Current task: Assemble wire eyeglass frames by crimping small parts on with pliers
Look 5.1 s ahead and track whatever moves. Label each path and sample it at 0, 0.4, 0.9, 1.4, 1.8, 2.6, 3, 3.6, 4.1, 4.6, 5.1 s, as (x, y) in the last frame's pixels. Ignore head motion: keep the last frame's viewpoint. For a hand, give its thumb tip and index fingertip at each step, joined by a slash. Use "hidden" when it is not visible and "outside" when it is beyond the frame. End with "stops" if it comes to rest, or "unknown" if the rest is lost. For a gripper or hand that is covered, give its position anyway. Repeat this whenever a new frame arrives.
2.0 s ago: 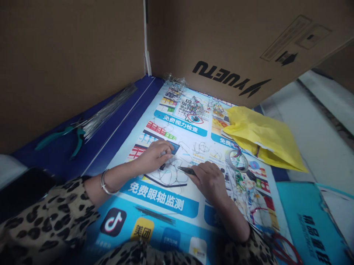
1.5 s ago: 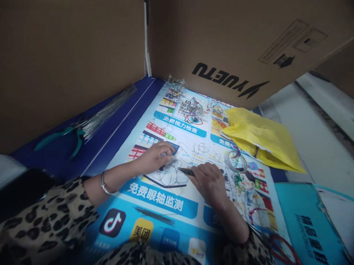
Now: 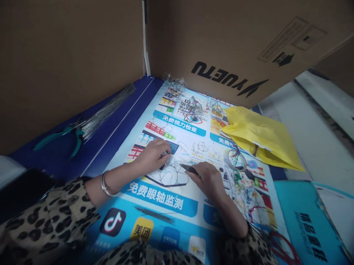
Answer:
small dark pliers with yellow handles: (190, 169) (191, 169) (191, 169) (194, 171) (206, 165) (188, 170) (184, 170) stops
left hand: (168, 155)/(170, 155) (178, 164)/(181, 163) (179, 167)/(178, 168) (177, 165)/(175, 168) (174, 163)/(172, 166) (175, 162)/(173, 165) (173, 162)/(171, 165) stops
right hand: (187, 172)/(192, 173) (188, 171)/(194, 174) (187, 171)/(192, 172) (190, 174)/(194, 172) (205, 169)/(198, 174) (186, 175)/(193, 173) (182, 176)/(190, 174) stops

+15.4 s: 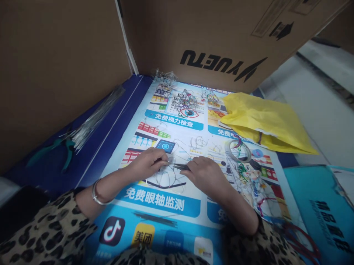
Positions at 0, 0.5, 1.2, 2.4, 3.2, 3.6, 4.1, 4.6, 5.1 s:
small dark pliers with yellow handles: (183, 167) (179, 169) (176, 167) (175, 167) (187, 185) (184, 189) (186, 178) stops
thin wire eyeglass frame: (170, 161) (170, 161) (170, 161) (169, 161) (171, 163) (173, 167) stops
left hand: (166, 161)/(166, 164) (167, 162)/(166, 165) (165, 161)/(163, 164) (163, 162)/(163, 165) (164, 163)/(164, 166) (167, 167)/(169, 168) (166, 170)/(170, 169) (172, 171)/(174, 169) (169, 166)/(170, 167)
right hand: (182, 172)/(190, 170) (178, 174)/(187, 173) (176, 173)/(185, 172) (176, 173)/(184, 172) (187, 190)/(195, 189) (184, 195)/(192, 195) (186, 184)/(194, 183) (186, 182)/(192, 181) (195, 181)/(194, 182)

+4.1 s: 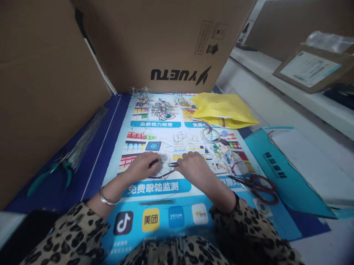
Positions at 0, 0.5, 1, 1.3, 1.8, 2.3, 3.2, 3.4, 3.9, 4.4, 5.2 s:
small dark pliers with yellow handles: (175, 165) (173, 164) (175, 164) (179, 163) (183, 144) (172, 157) (170, 160) stops
right hand: (176, 169)/(182, 167) (176, 168)/(181, 166) (182, 166)/(182, 167) (187, 167)/(184, 166) (184, 151)/(179, 151) (174, 163)/(172, 154) (174, 165)/(173, 157) (174, 166)/(173, 158) (173, 166)/(176, 161) stops

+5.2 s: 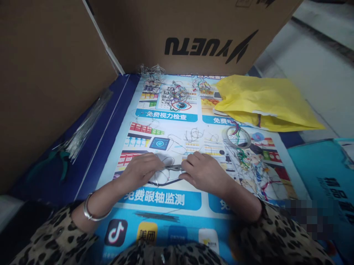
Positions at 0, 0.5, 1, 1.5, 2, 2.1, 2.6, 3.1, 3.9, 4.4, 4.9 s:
small dark pliers with yellow handles: (177, 168) (177, 168) (177, 168) (177, 168) (178, 167) (180, 168) (196, 154) (201, 153) (192, 154) (193, 152) (188, 152)
thin wire eyeglass frame: (165, 167) (165, 167) (165, 168) (165, 168) (166, 166) (166, 165) (165, 157) (164, 150) (181, 146) stops
left hand: (158, 168)/(165, 169) (158, 168)/(166, 170) (158, 168)/(166, 170) (159, 168)/(165, 169) (160, 167)/(163, 166) (159, 165)/(163, 164) (157, 155)/(161, 151) (159, 146)/(162, 146) (178, 152)/(177, 152) (175, 151)/(174, 153) (174, 151)/(179, 144)
right hand: (181, 175)/(186, 168) (181, 174)/(186, 169) (182, 171)/(186, 169) (181, 172)/(186, 170) (182, 172)/(186, 168) (183, 172)/(187, 167) (200, 158)/(204, 158) (203, 157)/(209, 156) (194, 159)/(198, 157) (196, 155)/(201, 155) (190, 156)/(194, 153)

